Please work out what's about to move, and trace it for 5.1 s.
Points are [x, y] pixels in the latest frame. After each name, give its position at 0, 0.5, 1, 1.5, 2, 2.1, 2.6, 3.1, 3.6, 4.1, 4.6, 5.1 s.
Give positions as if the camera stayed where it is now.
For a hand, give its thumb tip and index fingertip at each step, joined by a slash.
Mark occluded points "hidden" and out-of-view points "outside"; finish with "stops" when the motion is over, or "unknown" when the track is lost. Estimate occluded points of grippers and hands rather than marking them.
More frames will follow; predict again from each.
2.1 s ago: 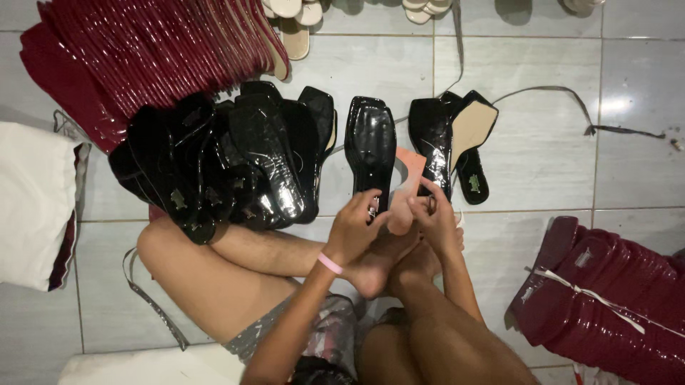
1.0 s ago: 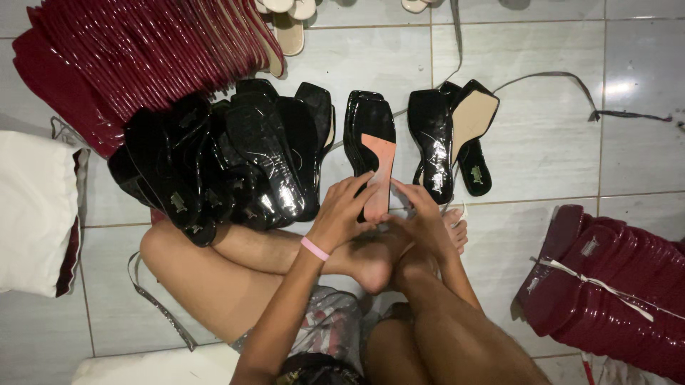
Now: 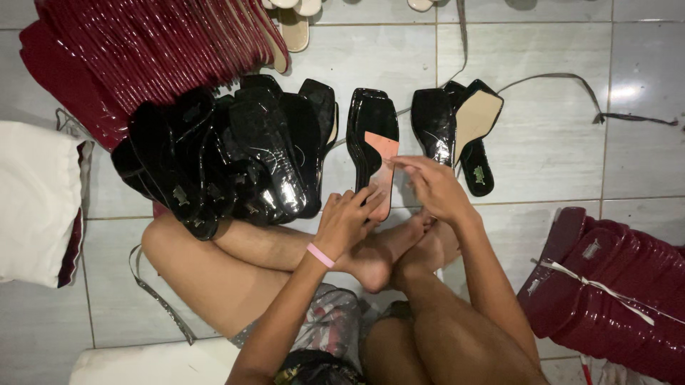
orange shoe pattern template: [382, 174] [382, 175] [383, 170] [384, 170] [287, 166] [321, 156] [394, 189] [380, 172] stops
thin marking pen: [400, 163] [392, 167] [401, 151] [420, 175] [444, 177] [440, 171] hidden hidden hidden hidden hidden [388, 171]
glossy black insole: [372, 151] [372, 151] [371, 148] [371, 156] [256, 154] [291, 139] stops
left hand: [372, 224]/[383, 194] [371, 226]/[382, 193] [395, 197]/[380, 181] [383, 197]/[365, 177] [298, 183]/[292, 185] [334, 186]/[323, 174] [372, 212]/[371, 177] [361, 222]/[376, 184] [367, 225]/[378, 187] [369, 226]/[379, 187] [368, 221]/[379, 187] [373, 222]/[377, 186]
right hand: [412, 168]/[400, 166] [399, 168]/[387, 165] [413, 151]/[404, 148] [441, 170]/[428, 170] [463, 168]/[449, 169] [456, 165]/[443, 169] [393, 199]/[416, 169] [378, 200]/[398, 160] [381, 207]/[393, 168] [381, 206]/[392, 167] [411, 175]/[419, 165] [398, 170]/[385, 167]

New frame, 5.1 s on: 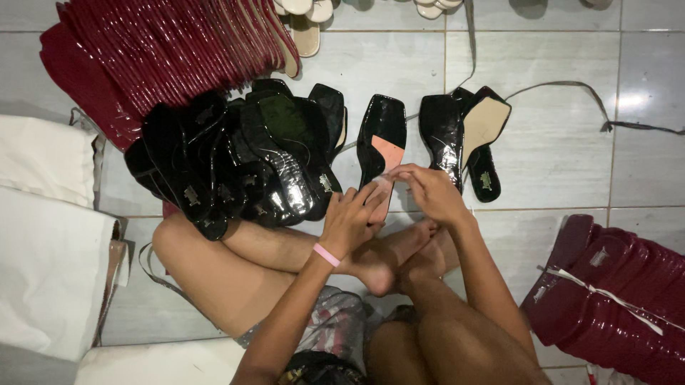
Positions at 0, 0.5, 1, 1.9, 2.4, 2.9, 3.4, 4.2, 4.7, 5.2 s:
orange shoe pattern template: [386, 178] [386, 176] [384, 173] [381, 175] [382, 180] [381, 181] [382, 182] [382, 180] [364, 169] [379, 173]
thin marking pen: [396, 175] [395, 169] [404, 148] hidden hidden hidden hidden hidden [417, 159] hidden
glossy black insole: [380, 155] [380, 155] [377, 152] [285, 131] stops
glossy black insole: hidden hidden hidden [377, 157] [377, 157] [377, 157] [377, 157] [377, 157] [367, 151] [288, 143]
left hand: [380, 226]/[384, 190] [379, 227]/[384, 191] [388, 201]/[375, 182] [386, 207]/[374, 188] [367, 231]/[377, 188] [367, 232]/[382, 193] [369, 227]/[382, 199] [367, 225]/[379, 197] [362, 196]/[355, 186] [367, 196]/[363, 183]
right hand: [406, 175]/[393, 171] [401, 172]/[393, 169] [421, 150]/[410, 144] [418, 183]/[416, 178] [385, 218]/[394, 178] [385, 220]/[394, 180] [396, 204]/[403, 177] [387, 166]/[383, 159] [435, 160]/[422, 156] [427, 172]/[419, 176]

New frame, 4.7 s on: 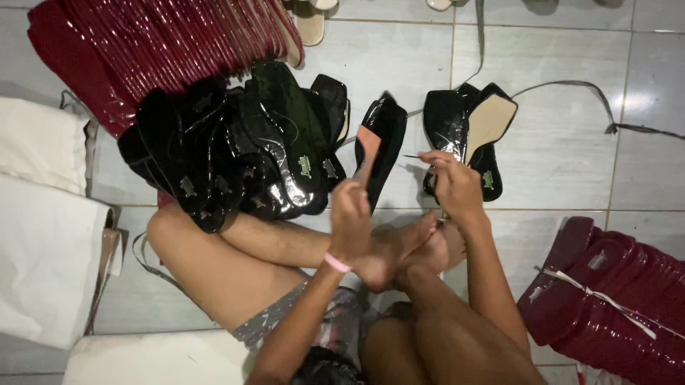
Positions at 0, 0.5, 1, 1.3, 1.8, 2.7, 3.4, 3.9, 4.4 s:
orange shoe pattern template: [366, 166] [381, 170] [379, 180] [378, 183] [378, 181] [379, 179] [377, 178] [377, 178] [343, 167]
thin marking pen: [421, 157] hidden hidden hidden hidden hidden [383, 174] [401, 164] [420, 153]
glossy black insole: [370, 148] [288, 143] stops
glossy black insole: [390, 148] [390, 148] [390, 148] [390, 148] [390, 148] [390, 148] [390, 148] [390, 148] [327, 145]
left hand: [363, 193]/[356, 183] [368, 193]/[364, 180] [371, 230]/[368, 185] [364, 232]/[376, 189] [370, 230]/[376, 186] [368, 229]/[379, 188] [368, 226]/[376, 199] [370, 223]/[377, 199] [358, 195]/[353, 188]
right hand: [439, 159]/[426, 154] [430, 171]/[421, 175] [386, 206]/[394, 172] [384, 205]/[390, 168] [383, 209]/[391, 168] [382, 209]/[392, 168] [390, 177]/[379, 175] [388, 163]/[375, 154] [444, 151]/[429, 149]

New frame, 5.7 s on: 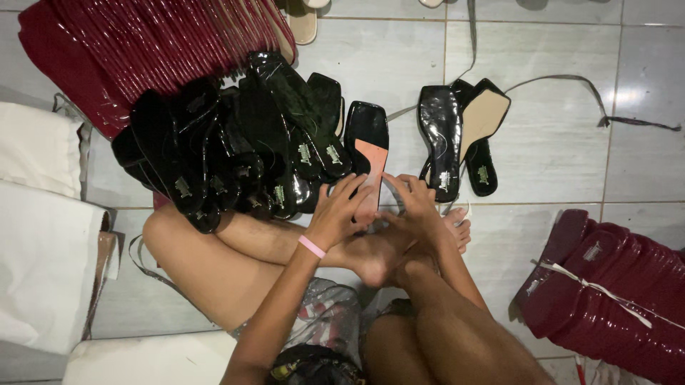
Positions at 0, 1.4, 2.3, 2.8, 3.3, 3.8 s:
orange shoe pattern template: [372, 180] [372, 181] [374, 176] [293, 157] [366, 173] [382, 171]
thin marking pen: hidden [385, 167] [381, 146] [421, 157] hidden hidden
glossy black insole: [366, 159] [366, 159] [363, 159] [280, 130] [273, 141] [273, 141]
left hand: [364, 227]/[369, 188] [363, 232]/[372, 193] [377, 206]/[366, 187] [297, 180]/[286, 173] [370, 195]/[349, 178] [379, 206]/[363, 178]
right hand: [379, 217]/[384, 176] [399, 170]/[388, 171] [392, 151]/[382, 144] [443, 156]/[430, 156] [400, 179]/[402, 172] [390, 204]/[400, 177]

